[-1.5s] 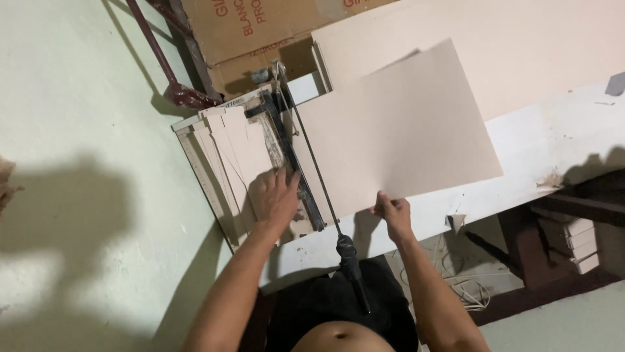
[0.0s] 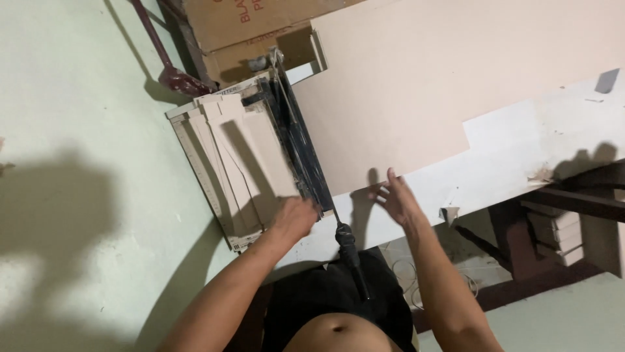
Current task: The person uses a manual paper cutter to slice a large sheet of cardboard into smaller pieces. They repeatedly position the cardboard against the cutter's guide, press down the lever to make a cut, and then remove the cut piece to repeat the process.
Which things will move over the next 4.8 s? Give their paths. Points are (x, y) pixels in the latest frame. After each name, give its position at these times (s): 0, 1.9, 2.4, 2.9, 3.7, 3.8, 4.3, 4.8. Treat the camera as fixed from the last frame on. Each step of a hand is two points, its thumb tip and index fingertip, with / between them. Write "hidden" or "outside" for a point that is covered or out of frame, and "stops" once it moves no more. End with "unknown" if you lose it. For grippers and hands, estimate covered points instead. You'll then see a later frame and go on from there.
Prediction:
paper cutter blade lever with black handle: (326, 191) (324, 179) (327, 187) (327, 187) (318, 175) (316, 181) (320, 177) (326, 189)
beige cardboard sheet: (379, 119) (370, 118) (370, 118) (367, 140) (357, 123) stops
narrow cardboard strip: hidden (299, 142) (259, 173) hidden hidden hidden hidden hidden
narrow cardboard strip: hidden hidden hidden hidden hidden hidden (298, 141) (281, 152)
left hand: (313, 210)/(306, 217) (312, 162)/(312, 148) (276, 206)/(278, 198) (295, 173)/(291, 148) (308, 187)/(293, 140) (306, 186)/(293, 142) (305, 189)/(293, 148) (309, 212)/(304, 219)
right hand: (385, 169)/(390, 176) (340, 242)/(352, 211) (379, 187)/(381, 186) (367, 194)/(367, 201) (324, 256)/(339, 218) (327, 256)/(335, 223) (330, 247)/(337, 219) (378, 176)/(375, 188)

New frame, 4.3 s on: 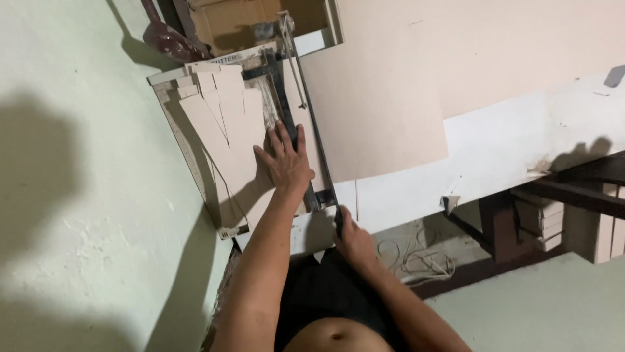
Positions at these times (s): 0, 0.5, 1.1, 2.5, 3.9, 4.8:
paper cutter blade lever with black handle: (325, 161) (332, 175) stops
beige cardboard sheet: (376, 110) (376, 110) (360, 114) (365, 141) (360, 121) (360, 121)
narrow cardboard strip: (306, 122) (285, 133) hidden hidden hidden hidden
left hand: (311, 176)/(300, 130) (313, 200)/(306, 206) (317, 171)/(301, 121) (278, 192)/(287, 173) (315, 201)/(314, 201) (318, 178)/(302, 127)
right hand: (335, 237)/(343, 208) (390, 164)/(384, 176) (367, 170)/(361, 183) (372, 190)/(369, 205) (371, 195)/(370, 196) (358, 181)/(357, 198)

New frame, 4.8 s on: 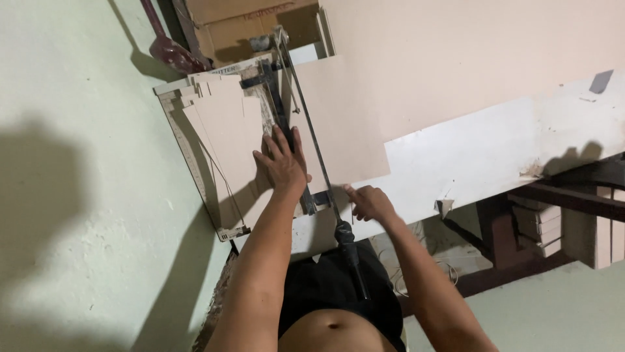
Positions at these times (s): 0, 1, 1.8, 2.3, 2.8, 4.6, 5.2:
beige cardboard sheet: (334, 123) (342, 120) (330, 125) (337, 125) (335, 135) (324, 135) (317, 149)
narrow cardboard strip: hidden hidden hidden (303, 131) (271, 139) hidden hidden
narrow cardboard strip: hidden hidden hidden hidden hidden (281, 149) (251, 145)
left hand: (310, 181)/(295, 132) (287, 203)/(286, 208) (309, 181)/(293, 134) (312, 181)/(297, 133) (294, 203)/(293, 208) (304, 204)/(301, 210) (278, 198)/(282, 193)
right hand: (348, 183)/(348, 200) (381, 170)/(394, 147) (370, 175)/(373, 154) (335, 240)/(342, 209) (362, 180)/(376, 148) (340, 180)/(358, 169) (345, 190)/(347, 184)

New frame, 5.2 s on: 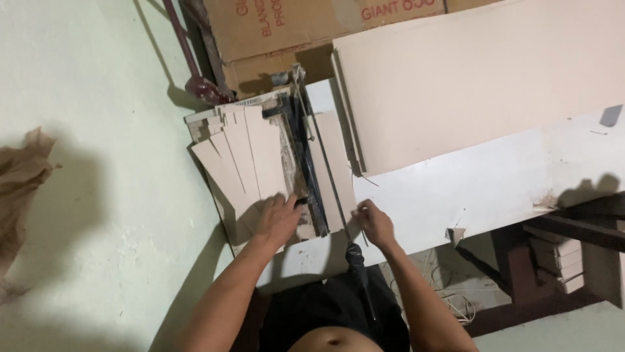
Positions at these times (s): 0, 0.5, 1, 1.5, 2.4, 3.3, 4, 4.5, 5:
paper cutter blade lever with black handle: (338, 203) (338, 203) (332, 188) (340, 202) (340, 202) (333, 195) (344, 206) stops
beige cardboard sheet: (330, 171) (325, 152) (334, 151) (334, 151) (326, 163) (319, 157) (315, 162) hidden hidden
left hand: (291, 217)/(295, 212) (324, 196)/(310, 154) (322, 198)/(310, 155) (325, 212)/(324, 221) (307, 204)/(305, 193) (323, 198)/(309, 154) (336, 211)/(337, 206) (288, 219)/(274, 195) (276, 179)/(241, 154)
right hand: (356, 211)/(358, 205) (353, 197)/(350, 181) (345, 254)/(351, 227) (355, 209)/(361, 211) (343, 202)/(341, 190) (340, 266)/(352, 236) (369, 280)/(370, 243) (427, 260)/(432, 249) (442, 246)/(446, 237)

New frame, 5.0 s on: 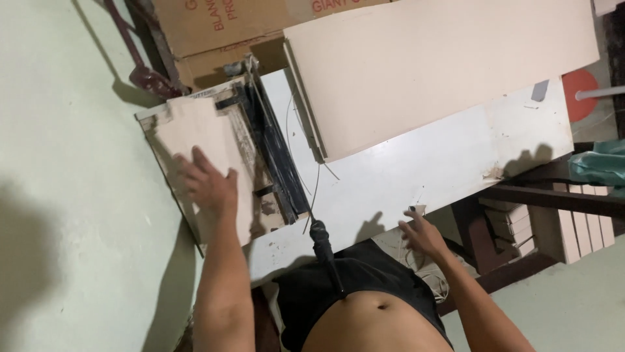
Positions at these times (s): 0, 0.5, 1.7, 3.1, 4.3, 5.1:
large beige cardboard sheet: (444, 66) (447, 67) (433, 119) (409, 114) (428, 104) (417, 106)
pile of cardboard strips: (205, 166) (198, 167) (191, 165) stops
left hand: (231, 171)/(191, 147) (228, 170)/(174, 156) (274, 209)/(265, 187) (289, 187)/(269, 144) (283, 214)/(275, 219) (282, 187)/(264, 147)
right hand: (398, 221)/(402, 213) (370, 131)/(370, 145) (348, 193)/(351, 201) (323, 183)/(322, 193) (352, 172)/(350, 182) (323, 183)/(321, 201)

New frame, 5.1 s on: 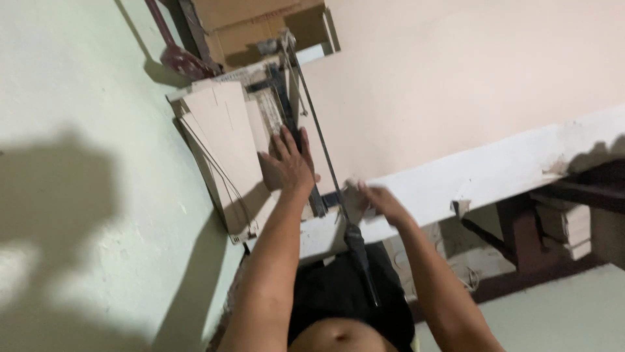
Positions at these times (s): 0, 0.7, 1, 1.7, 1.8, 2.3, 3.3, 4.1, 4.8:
paper cutter blade lever with black handle: (336, 184) (331, 184) (333, 185) (333, 185) (333, 185) (333, 185) (333, 185) (333, 185) (326, 176)
large beige cardboard sheet: (469, 93) (469, 93) (469, 93) (480, 105) (475, 116) (464, 94) (492, 98) (464, 99) (464, 97)
narrow cardboard strip: hidden (308, 136) (295, 140) (243, 142) hidden hidden hidden hidden hidden
left hand: (316, 182)/(299, 138) (312, 178)/(314, 148) (312, 203)/(309, 211) (296, 180)/(296, 170) (297, 178)/(297, 163) (315, 183)/(299, 137) (299, 212)/(300, 217) (323, 176)/(306, 133) (316, 183)/(303, 135)
right hand: (362, 181)/(358, 198) (344, 264)/(361, 223) (374, 177)/(369, 186) (372, 183)/(372, 194) (359, 192)/(357, 203) (347, 185)/(351, 204) (381, 169)/(393, 176) (363, 180)/(360, 186) (347, 247)/(350, 214)

